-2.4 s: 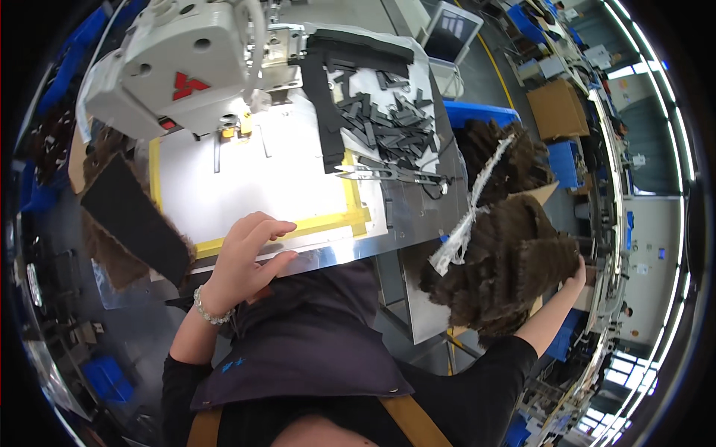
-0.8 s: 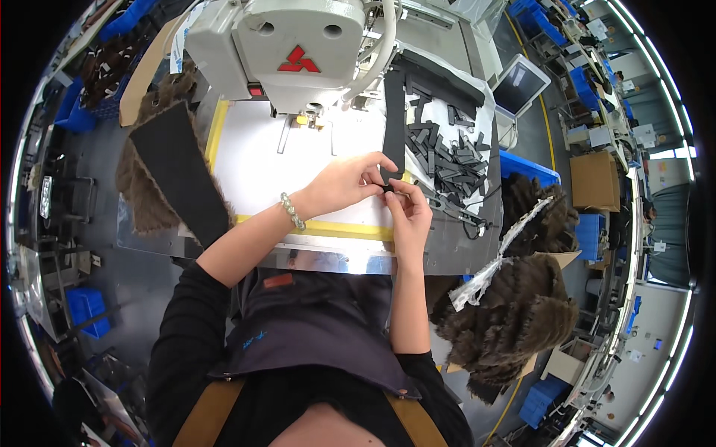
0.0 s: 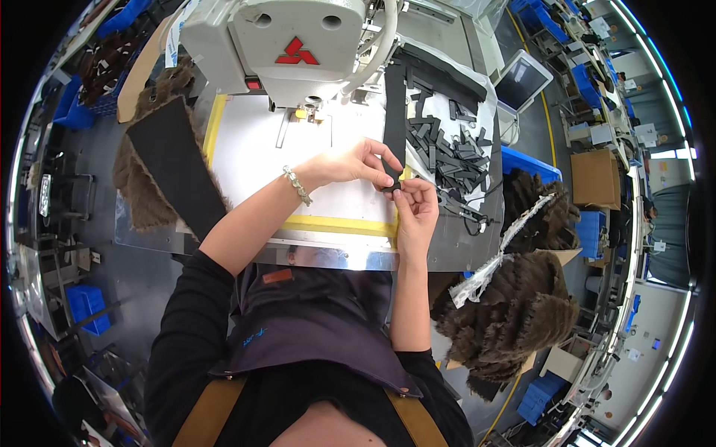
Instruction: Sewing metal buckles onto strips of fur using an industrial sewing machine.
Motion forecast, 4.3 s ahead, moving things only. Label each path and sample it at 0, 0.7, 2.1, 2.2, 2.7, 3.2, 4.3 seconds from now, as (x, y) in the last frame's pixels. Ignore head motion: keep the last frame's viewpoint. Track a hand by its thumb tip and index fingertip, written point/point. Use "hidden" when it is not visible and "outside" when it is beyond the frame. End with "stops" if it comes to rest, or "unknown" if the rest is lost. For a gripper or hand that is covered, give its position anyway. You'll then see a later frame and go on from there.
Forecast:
long black backing strip: (395, 136) (393, 159) (319, 145) (321, 144) (331, 147) (336, 159) (311, 137)
metal scissors: (450, 205) (425, 176) (443, 201) stops
left hand: (391, 185)/(397, 172) (395, 168)/(399, 162) (321, 185)/(323, 180) (317, 181)/(324, 174) (326, 182)/(332, 182) (320, 201)/(323, 196) (312, 173)/(311, 174)
right hand: (396, 191)/(404, 182) (429, 195)/(442, 181) (331, 172)/(321, 152) (337, 167)/(331, 148) (333, 169)/(344, 144) (360, 166)/(342, 150) (361, 147)/(367, 114)

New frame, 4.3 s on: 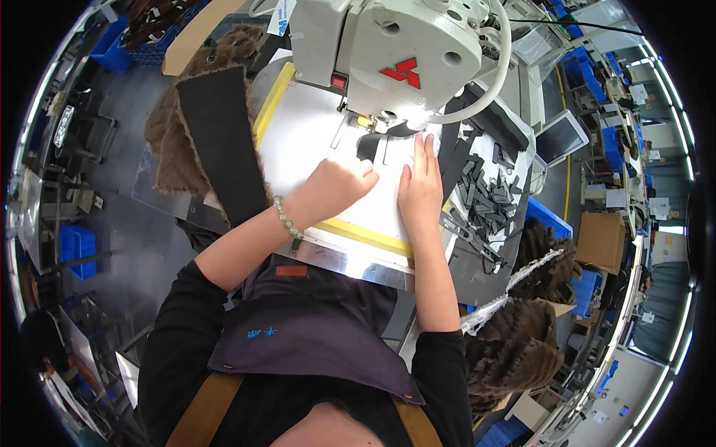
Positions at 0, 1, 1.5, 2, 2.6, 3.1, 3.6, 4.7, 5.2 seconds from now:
brown fur strip with black backing: (219, 141) (219, 141) (219, 141) (219, 141) (219, 141) (219, 141) (219, 141) (306, 240) (341, 236)
long black backing strip: (369, 148) (362, 136) (367, 136) (369, 130) (370, 129) (370, 129) (370, 129) (365, 133) (365, 133)
left hand: (357, 182)/(357, 182) (348, 162)/(354, 157) (366, 188)/(373, 149) (369, 187)/(379, 146) (375, 192)/(384, 150) unknown
right hand: (407, 167)/(421, 138) (401, 174)/(406, 155) stops

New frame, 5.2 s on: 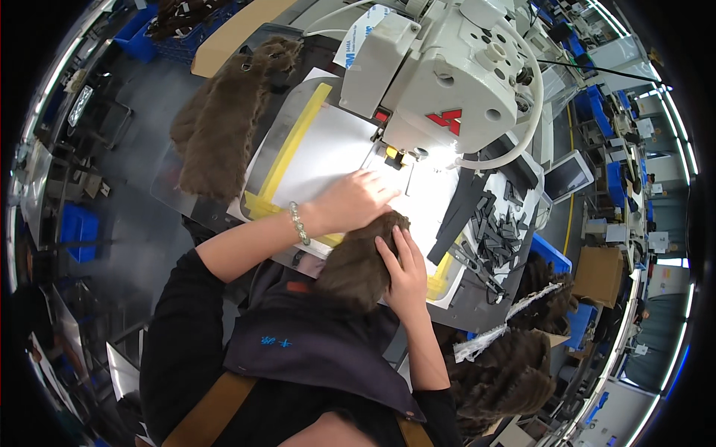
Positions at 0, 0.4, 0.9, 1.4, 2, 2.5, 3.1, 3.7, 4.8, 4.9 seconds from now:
brown fur strip with black backing: (360, 259) (360, 257) (360, 257) (359, 257) (360, 257) (363, 259) (363, 259) (361, 260) (362, 239) (362, 238)
left hand: (387, 214)/(398, 197) (386, 201)/(399, 184) (387, 205)/(396, 181) (388, 206)/(397, 180) (388, 207)/(395, 182) (347, 225)/(375, 203) (362, 231)/(371, 219) (369, 238)/(377, 223) (371, 185)/(381, 176) (371, 182)/(381, 173)
right hand: (388, 267)/(380, 238) (385, 269)/(378, 239) (385, 268)/(379, 239) (385, 269)/(379, 238) (384, 271)/(379, 239) (391, 270)/(382, 239) (390, 245)/(392, 236) (387, 247)/(387, 238) (395, 199)/(394, 187) (396, 197)/(394, 185)

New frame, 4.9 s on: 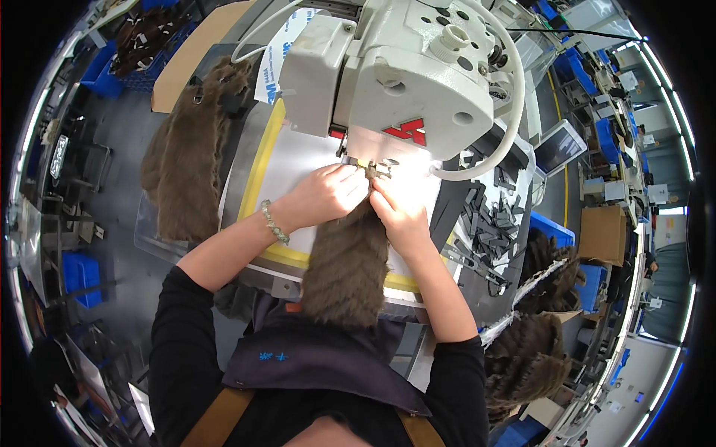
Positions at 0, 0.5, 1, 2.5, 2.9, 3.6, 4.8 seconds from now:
left hand: (350, 194)/(359, 183) (344, 187)/(352, 177) (343, 187)/(346, 183) (344, 186)/(349, 178) (345, 186)/(347, 179) (344, 186)/(349, 177) (343, 180)/(357, 158)
right hand: (378, 205)/(374, 193) (379, 201)/(377, 190) (379, 202)/(378, 192) (387, 197)/(385, 184) stops

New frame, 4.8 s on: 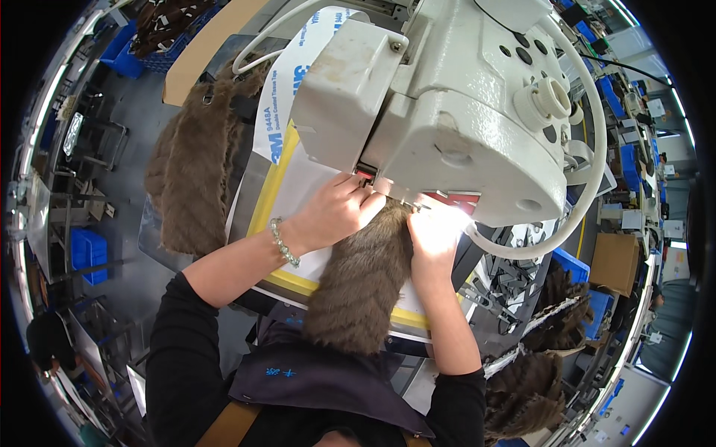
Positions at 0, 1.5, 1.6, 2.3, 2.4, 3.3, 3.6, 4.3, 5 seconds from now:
small black strap tab: hidden hidden hidden hidden (499, 262) (388, 320) (357, 292) (357, 304) (397, 291)
small metal buckle: hidden hidden hidden hidden hidden hidden hidden (514, 232) (402, 282)
left hand: (365, 204)/(383, 182) (392, 218)/(401, 211) (393, 218)/(400, 212) (384, 228)/(403, 214) (387, 231)/(405, 217) (385, 324)/(396, 318) (357, 295)/(358, 291) (357, 307)/(359, 299) (380, 302)/(385, 308)
right hand: (412, 230)/(411, 214) (388, 263)/(385, 233) (388, 262)/(385, 233) (473, 256)/(484, 246) (495, 261)/(508, 257) (392, 315)/(386, 303) (517, 247)/(518, 243) (513, 235)/(515, 226) (403, 284)/(411, 276)

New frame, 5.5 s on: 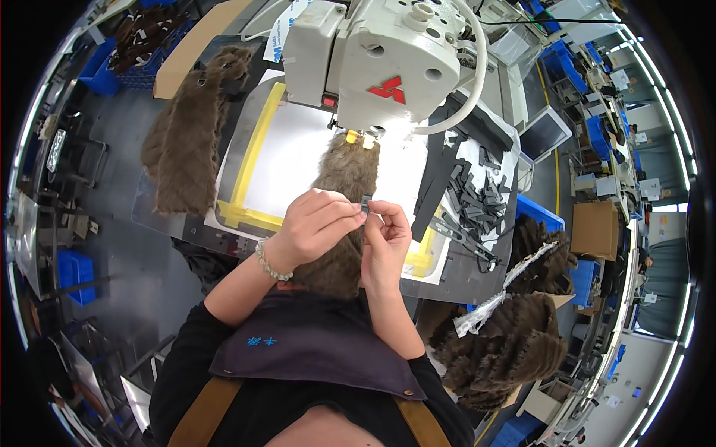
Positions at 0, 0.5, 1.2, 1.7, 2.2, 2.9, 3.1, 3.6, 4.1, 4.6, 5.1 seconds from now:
brown fur strip with black backing: (340, 201) (340, 201) (335, 221) (338, 224) stops
small black strap tab: (365, 209) (358, 205) (371, 166) (378, 163) (380, 160) (377, 159) (376, 159) (367, 164) (380, 158) (375, 153) (371, 154)
small metal buckle: (366, 201) (358, 197) (369, 157) (370, 153) (372, 150) (366, 147) (364, 150) (359, 160) (372, 151) (367, 147) (363, 149)
left hand: (352, 224)/(357, 216) (347, 219)/(344, 216) (342, 179)/(341, 170) (350, 167)/(356, 140) (350, 166)/(355, 149) (345, 162)/(349, 148) (346, 159)/(353, 142) (349, 158)/(358, 147) (346, 161)/(357, 147) (346, 157)/(359, 150) (342, 153)/(353, 148)
right hand: (367, 215)/(376, 205) (360, 217)/(362, 204) (369, 171)/(372, 160) (366, 161)/(366, 155) (379, 162)/(380, 156) (367, 156)/(368, 148) (367, 156)/(366, 149) (365, 165)/(366, 158) (377, 162)/(378, 156) (373, 156)/(372, 151) (370, 156)/(369, 149)

